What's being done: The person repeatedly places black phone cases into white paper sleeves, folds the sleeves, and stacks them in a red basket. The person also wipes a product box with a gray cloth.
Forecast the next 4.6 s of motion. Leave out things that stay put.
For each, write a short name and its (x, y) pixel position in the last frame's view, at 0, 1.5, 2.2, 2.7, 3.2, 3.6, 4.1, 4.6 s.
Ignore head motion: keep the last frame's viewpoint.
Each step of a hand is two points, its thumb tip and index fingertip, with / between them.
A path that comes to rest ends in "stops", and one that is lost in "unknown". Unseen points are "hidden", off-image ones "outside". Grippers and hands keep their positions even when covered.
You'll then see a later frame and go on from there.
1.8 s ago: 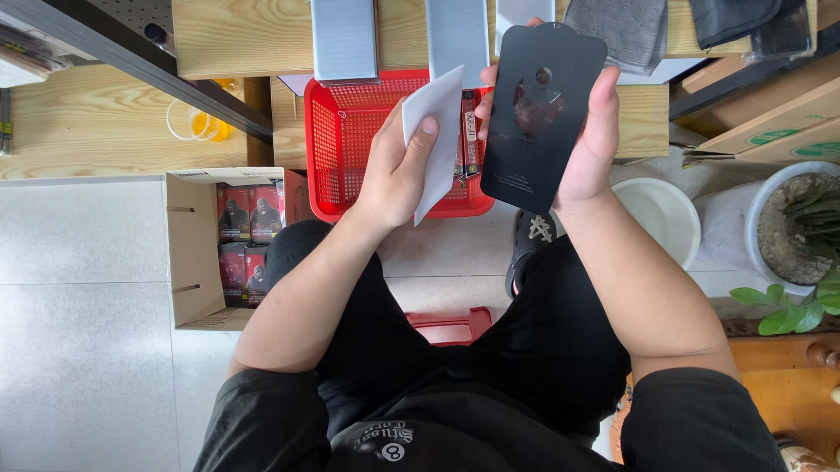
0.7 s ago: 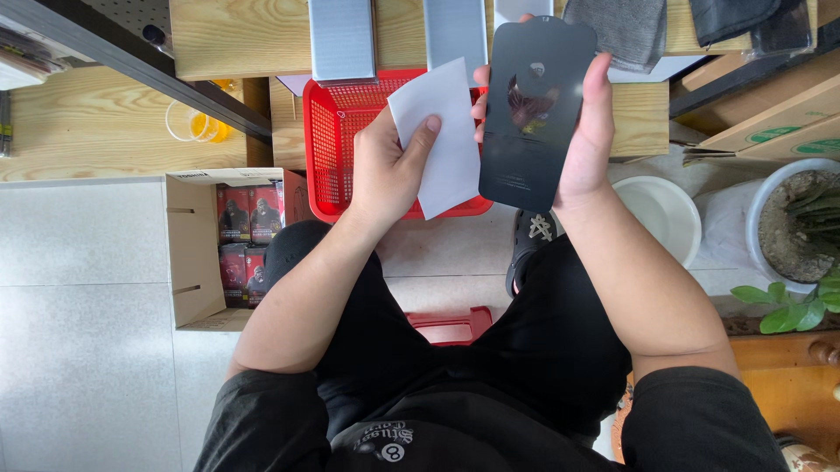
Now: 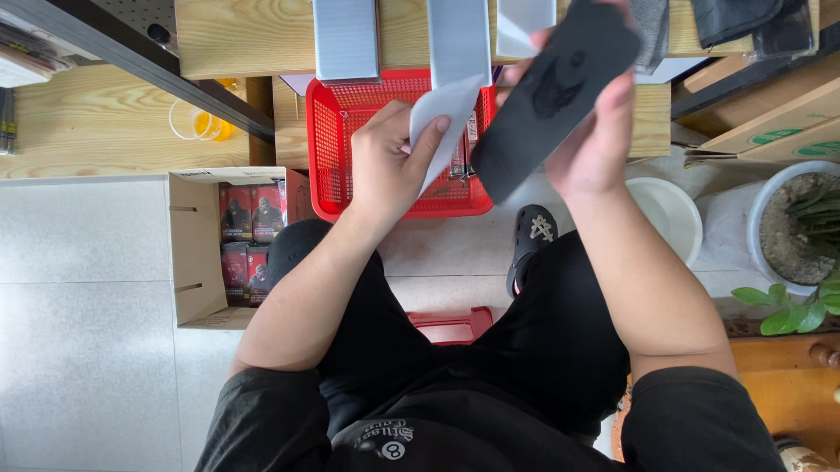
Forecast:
white paper sleeve: (444, 126) (449, 159) (396, 152) (452, 166) (443, 176) (386, 159) (416, 89) (344, 39)
left hand: (440, 118)/(422, 148) (456, 132)/(446, 157) (314, 57)/(366, 79) (445, 121)/(435, 133) (456, 128)/(447, 141) (323, 53)/(352, 85) (414, 106)/(395, 64) (326, 42)/(330, 19)
right hand: (622, 85)/(597, 9) (466, 134)/(467, 95) (409, 221)/(409, 235) (440, 134)/(435, 157) (486, 90)/(477, 122) (410, 185)/(458, 203) (438, 126)/(441, 145) (479, 77)/(489, 96)

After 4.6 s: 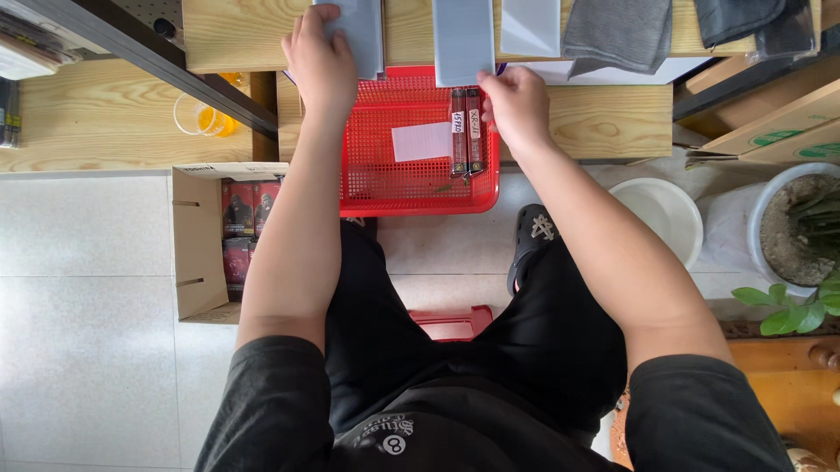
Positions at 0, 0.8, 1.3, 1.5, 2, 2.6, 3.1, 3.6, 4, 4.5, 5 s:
white paper sleeve: (463, 37) (460, 38) (463, 35) (463, 34) (465, 32) (407, 116) (430, 152) (415, 155) (431, 140) (524, 220) (511, 230)
black screen protector with wing logo: hidden hidden hidden hidden hidden hidden hidden (427, 59) (395, 41) (539, 151) (622, 115)
left hand: (331, 39)/(336, 16) (387, 52)/(341, 16) (385, 44)/(345, 11) (385, 47)/(348, 13) (390, 49)/(361, 7) (357, 61)/(445, 48) (375, 123)/(475, 123) (397, 114)/(481, 125) (382, 116)/(471, 113) (487, 203)/(541, 223) (495, 206)/(554, 223)
right hand: (482, 75)/(493, 93) (479, 64)/(489, 76) (489, 60)/(493, 76) (488, 63)/(487, 76) (492, 72)/(497, 61) (451, 187)/(451, 187) (420, 212)/(420, 216) (435, 208)/(433, 205) (462, 180)/(454, 181) (582, 151)/(511, 110) (762, 52)/(676, 17)

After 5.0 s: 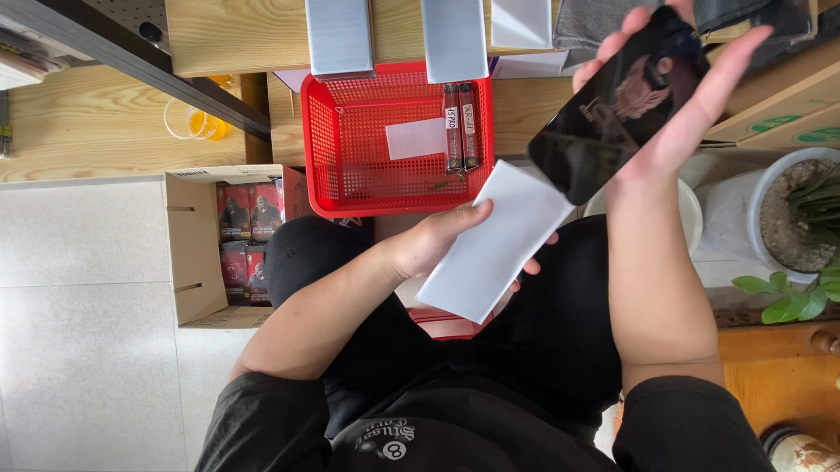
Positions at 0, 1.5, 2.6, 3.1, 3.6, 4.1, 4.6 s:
white paper sleeve: (495, 241) (393, 132) (412, 168) (441, 186) (429, 178) (429, 177) (445, 196)
black screen protector with wing logo: (617, 108) (438, 178) (416, 165) (445, 188) (435, 176) (435, 176) (460, 203)
left hand: (488, 205)/(550, 219) (389, 127)/(449, 112) (366, 113)/(442, 113) (405, 136)/(477, 144) (392, 124)/(447, 124) (386, 125)/(459, 123) (431, 150)/(498, 167)
right hand: (760, 39)/(671, 4) (466, 202)/(439, 133) (445, 272)/(399, 223) (493, 180)/(452, 127) (460, 234)/(431, 163) (437, 263)/(398, 205) (500, 191)/(475, 109)

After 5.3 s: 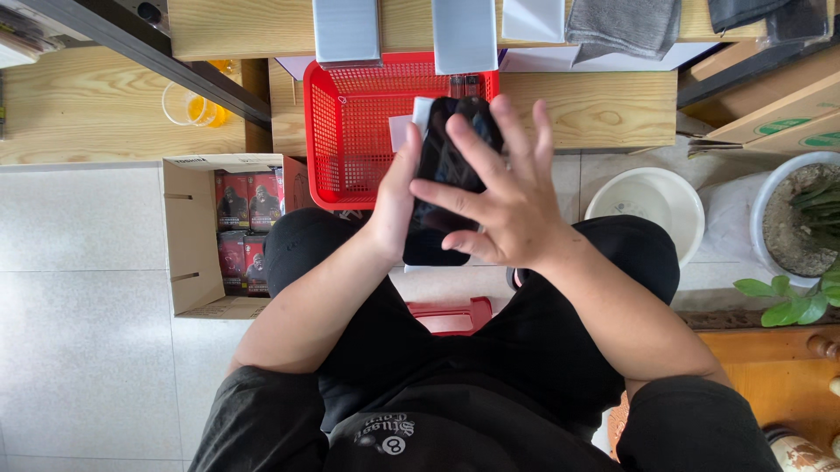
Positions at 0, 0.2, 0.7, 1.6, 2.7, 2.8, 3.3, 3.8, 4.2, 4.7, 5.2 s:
white paper sleeve: (440, 181) (450, 194) (448, 191) (437, 170) (371, 136) (374, 139) (374, 140) (370, 140) (375, 144) (394, 151) (434, 170)
black screen protector with wing logo: (449, 181) (463, 199) (463, 195) (446, 171) (382, 126) (385, 129) (378, 133) (370, 133) (388, 134) (416, 146) (440, 158)
left hand: (410, 125)/(485, 125) (442, 146)/(488, 133) (427, 145)/(499, 169) (400, 119)/(475, 120) (307, 91)/(315, 45) (315, 93)/(324, 45) (297, 95)/(332, 43) (288, 94)/(328, 44) (318, 101)/(337, 54) (400, 119)/(382, 55) (446, 155)/(449, 84)
right hand: (448, 252)/(411, 186) (477, 221)/(449, 143) (495, 189)/(485, 106) (509, 201)/(486, 106) (467, 271)/(421, 208) (465, 274)/(421, 213) (478, 258)/(436, 198) (488, 253)/(450, 184) (476, 271)/(430, 209) (481, 267)/(429, 212) (495, 231)/(451, 161)

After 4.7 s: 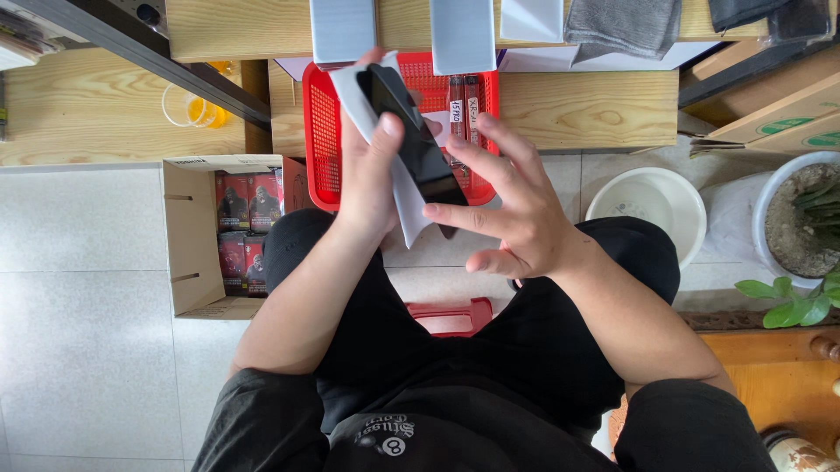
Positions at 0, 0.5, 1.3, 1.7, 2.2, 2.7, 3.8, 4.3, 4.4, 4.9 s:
white paper sleeve: (390, 152) (430, 171) (455, 151) (442, 146) (419, 151) (422, 151) stops
black screen protector with wing logo: (412, 147) (437, 159) (475, 177) (503, 174) (552, 162) stops
left hand: (395, 120)/(378, 55) (442, 156)/(445, 85) (500, 200)/(455, 93) (461, 171)/(447, 86) (426, 134)/(428, 89) (433, 134)/(425, 90) (438, 134)/(430, 92) stops
right hand: (477, 269)/(425, 214) (490, 233)/(447, 162) (485, 169)/(492, 92) (545, 128)/(515, 86) (629, 120)/(520, 98) (619, 133)/(500, 129) (619, 129)/(499, 127) (617, 144)/(515, 106) (617, 141)/(514, 112) (626, 138)/(513, 110)

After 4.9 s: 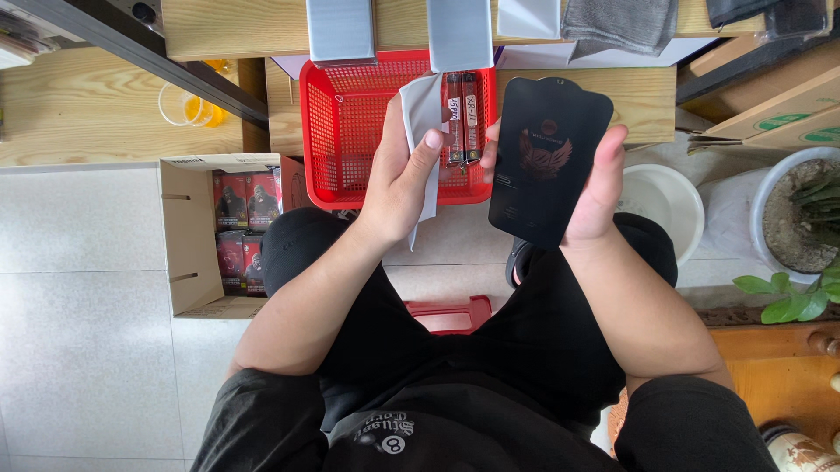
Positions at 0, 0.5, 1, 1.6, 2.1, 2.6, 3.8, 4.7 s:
white paper sleeve: (423, 151) (426, 150) (426, 150) (457, 128) (468, 139) (473, 152) (430, 152) (480, 181)
black screen protector with wing logo: (549, 164) (549, 162) (546, 162) (581, 127) (597, 100) (524, 112) hidden hidden
left hand: (436, 133)/(431, 92) (441, 134)/(431, 95) (435, 132)/(433, 88) (446, 138)/(453, 131) (453, 146)/(465, 126) (473, 159)/(469, 165) (397, 106)/(404, 134) (466, 152)/(448, 166)
right hand: (622, 134)/(510, 107) (619, 128)/(510, 117) (612, 137)/(506, 113) (626, 160)/(681, 37) (697, 85)/(682, 33) (535, 128)/(560, 68) (429, 225)/(433, 237) (485, 138)/(481, 170)

